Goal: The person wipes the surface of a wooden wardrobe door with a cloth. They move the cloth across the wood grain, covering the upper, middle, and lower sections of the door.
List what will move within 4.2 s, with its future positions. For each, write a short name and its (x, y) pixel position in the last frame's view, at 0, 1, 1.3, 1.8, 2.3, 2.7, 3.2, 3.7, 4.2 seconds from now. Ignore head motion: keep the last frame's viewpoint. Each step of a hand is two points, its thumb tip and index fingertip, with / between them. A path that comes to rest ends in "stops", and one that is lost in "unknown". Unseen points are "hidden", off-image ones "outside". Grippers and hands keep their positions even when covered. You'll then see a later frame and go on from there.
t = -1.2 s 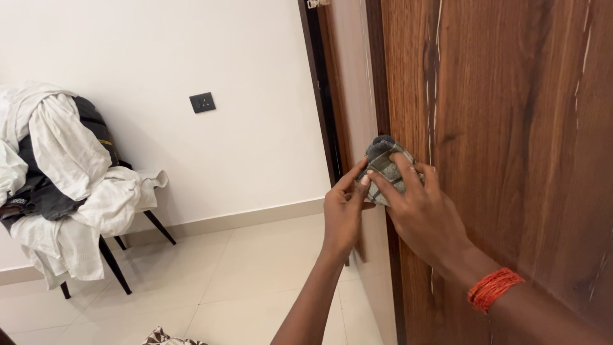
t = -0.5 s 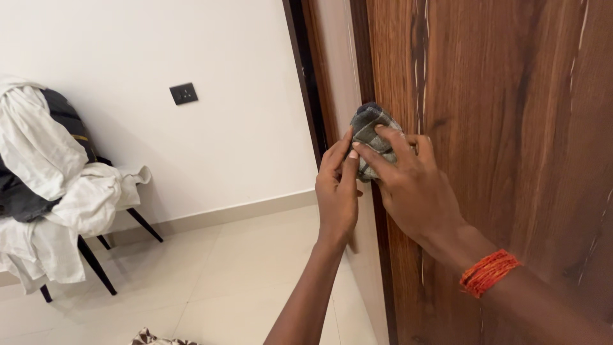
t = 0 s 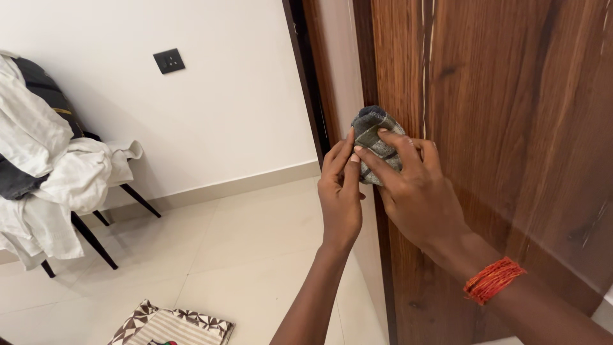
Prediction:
grey checked cloth: (376, 143) (380, 207) (381, 215) (382, 234) (385, 259) (387, 276) (389, 318) (402, 330) (423, 269)
left hand: (352, 155)/(352, 129) (360, 211)/(360, 190) (362, 220)/(361, 198) (365, 238)/(365, 218) (369, 260)/(368, 240) (372, 278)/(371, 258) (379, 320)/(379, 302) (398, 314)/(400, 321) (387, 252)/(371, 242)
right hand: (388, 178)/(360, 152) (390, 235)/(366, 211) (386, 246)/(368, 221) (390, 262)/(371, 239) (389, 284)/(376, 263) (392, 303)/(379, 282) outside/(383, 320) outside/(394, 309) (425, 264)/(427, 244)

